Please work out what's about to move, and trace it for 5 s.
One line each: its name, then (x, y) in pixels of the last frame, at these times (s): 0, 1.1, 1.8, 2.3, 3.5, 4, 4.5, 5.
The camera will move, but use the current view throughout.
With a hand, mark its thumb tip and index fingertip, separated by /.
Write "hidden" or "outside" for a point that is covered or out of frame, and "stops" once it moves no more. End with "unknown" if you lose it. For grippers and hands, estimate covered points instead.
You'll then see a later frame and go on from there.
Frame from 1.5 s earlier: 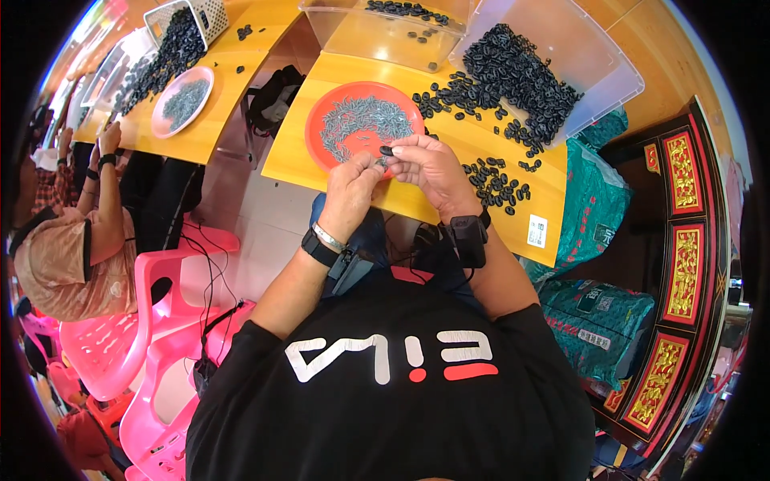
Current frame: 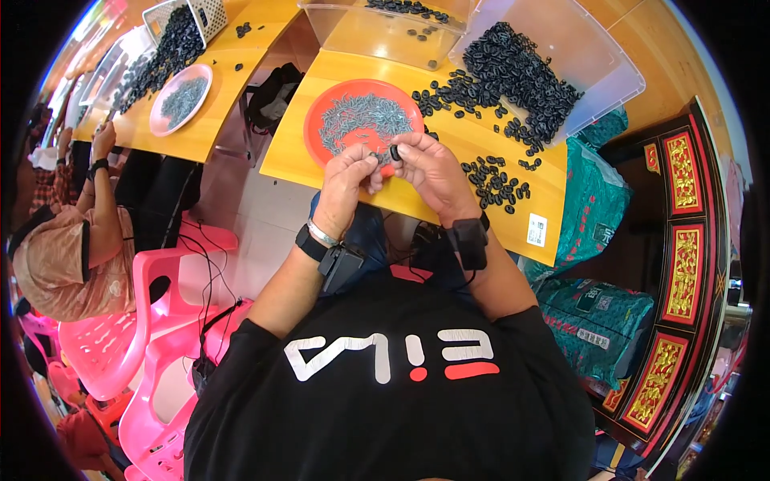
black oval plastic shell: (395, 153) (389, 153) (384, 157) (394, 160) (410, 65) hidden hidden hidden
black oval plastic base with metal pins: (379, 158) (383, 161) (383, 160) (393, 163) (410, 66) hidden hidden hidden
left hand: (371, 160)/(377, 169) (378, 169)/(376, 181) (378, 165)/(381, 177) (388, 175)/(387, 160) (371, 161)/(373, 153) (380, 161)/(376, 161) stops
right hand: (403, 148)/(393, 140) (399, 152)/(393, 146) (387, 173)/(384, 152) (402, 174)/(393, 154) (417, 72)/(415, 58) (461, 95)/(461, 94) (446, 106)/(450, 105) (473, 109)/(472, 107)

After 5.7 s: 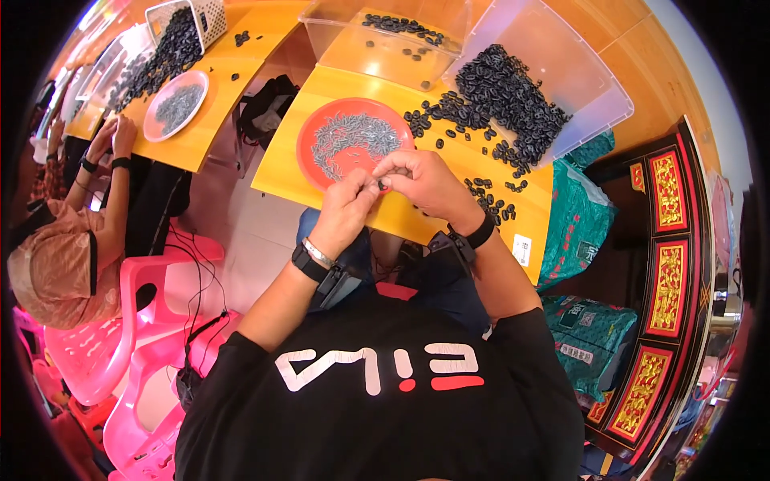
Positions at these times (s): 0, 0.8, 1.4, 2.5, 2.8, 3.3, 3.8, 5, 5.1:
black oval plastic base: (381, 184) (369, 177) (372, 180) (318, 150) (311, 149) (317, 152) (322, 153) (364, 172) (364, 172)
left hand: (375, 188)/(376, 192) (365, 177)/(368, 185) (367, 177)/(369, 186) (320, 155)/(325, 160) (308, 151)/(312, 157) (314, 155)/(318, 159) (319, 157)/(324, 159) (362, 177)/(361, 182) (362, 178)/(358, 181)
right hand: (387, 178)/(379, 175) (379, 180)/(373, 178) (383, 180)/(379, 177) (366, 147)/(364, 147) (363, 152)/(361, 148) (355, 155)/(360, 151) (362, 153)/(364, 154) (385, 154)/(380, 157) (380, 158)/(374, 160)

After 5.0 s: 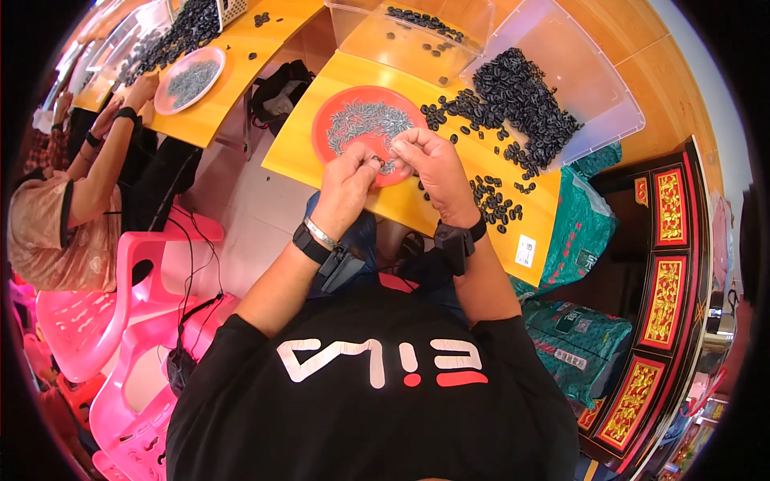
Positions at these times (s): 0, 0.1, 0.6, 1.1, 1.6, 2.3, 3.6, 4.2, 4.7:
black oval plastic base: (377, 160) (376, 160) (375, 162) (375, 161) (374, 161) (355, 149) (329, 136) stops
left hand: (374, 164)/(373, 170) (375, 165)/(370, 168) (377, 166)/(371, 169) (374, 166)/(370, 170) (373, 163)/(369, 167) (353, 152)/(354, 158) (326, 138)/(332, 141) unknown
right hand: (399, 143)/(394, 146) (394, 147)/(388, 148) (387, 152)/(383, 156) (385, 152)/(381, 157) (385, 154)/(378, 153) (400, 139)/(394, 133) (390, 144)/(386, 141) (359, 149)/(363, 147) (371, 141)/(374, 136)

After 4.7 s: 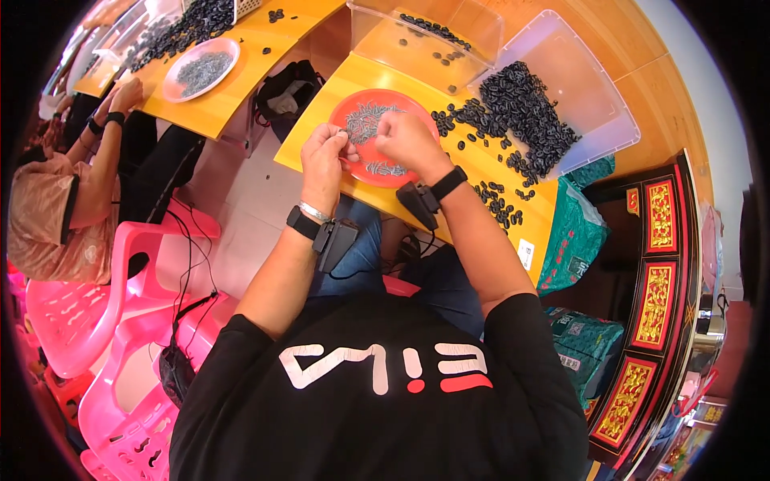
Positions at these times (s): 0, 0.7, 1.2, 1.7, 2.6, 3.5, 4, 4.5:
black oval plastic base: (344, 132) (379, 156) (384, 161) (388, 163) (389, 163) (389, 164) (391, 164) (376, 152)
small metal pin: hidden (401, 138) (396, 151) (397, 150) (399, 152) (393, 159) hidden hidden
left hand: (340, 133)/(347, 139) (377, 158)/(379, 162) (382, 164)/(380, 171) (386, 167)/(382, 169) (388, 167)/(384, 169) (389, 169)/(384, 172) (388, 168)/(389, 177) (373, 154)/(373, 164)
right hand: (381, 143)/(384, 139) (409, 140)/(402, 139) (401, 150)/(396, 154) (403, 152)/(400, 156) (405, 154)/(405, 159) (399, 157)/(402, 161) (400, 160)/(398, 163) (494, 135)/(493, 134)

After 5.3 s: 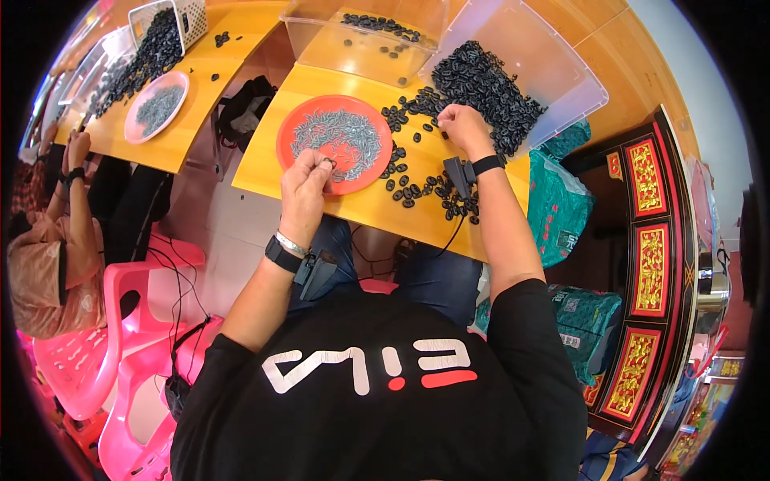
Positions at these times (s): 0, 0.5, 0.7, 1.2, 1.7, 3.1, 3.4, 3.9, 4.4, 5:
black oval plastic base: (328, 162) (332, 163) (332, 163) (336, 168) (337, 169) (337, 168) (338, 168) (345, 171) stops
black oval plastic shell: (427, 127) (430, 131) (431, 133) (416, 140) (391, 140) (396, 147) (398, 147) (378, 157) (363, 161) (359, 167)
left hand: (326, 166)/(327, 174) (328, 167)/(329, 175) (328, 166)/(329, 175) (333, 170)/(335, 178) (334, 170)/(335, 179) (333, 169)/(334, 179) (335, 169)/(336, 178) (341, 175)/(343, 182) stops
right hand: (440, 125)/(442, 124) (436, 129)/(435, 127) (433, 134)/(430, 130) (423, 143)/(410, 128) (390, 149)/(386, 129) (405, 147)/(407, 145) (403, 146)/(398, 149) (388, 155)/(377, 152) (375, 160)/(365, 156) (369, 167)/(360, 159)

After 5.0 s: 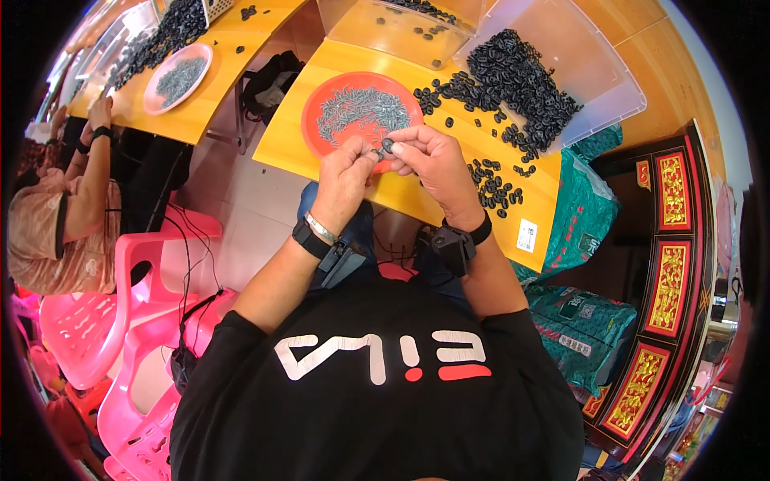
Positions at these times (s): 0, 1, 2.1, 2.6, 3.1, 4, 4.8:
black oval plastic base: (375, 153) (344, 134) (327, 125) (331, 126) (355, 135) (372, 146) (376, 151)
black oval plastic shell: (387, 146) (412, 135) hidden hidden hidden (418, 139) (416, 140)
left hand: (371, 156)/(373, 164) (341, 135)/(345, 142) (323, 125)/(329, 131) (327, 125)/(333, 133) (351, 137)/(354, 143) (370, 150)/(368, 157) (374, 155)/(369, 159)
right hand: (397, 147)/(388, 138) (421, 136)/(413, 131) (375, 128)/(376, 129) (377, 119)/(381, 117) (385, 118)/(382, 112) (388, 137)/(388, 128) (389, 140)/(385, 134)

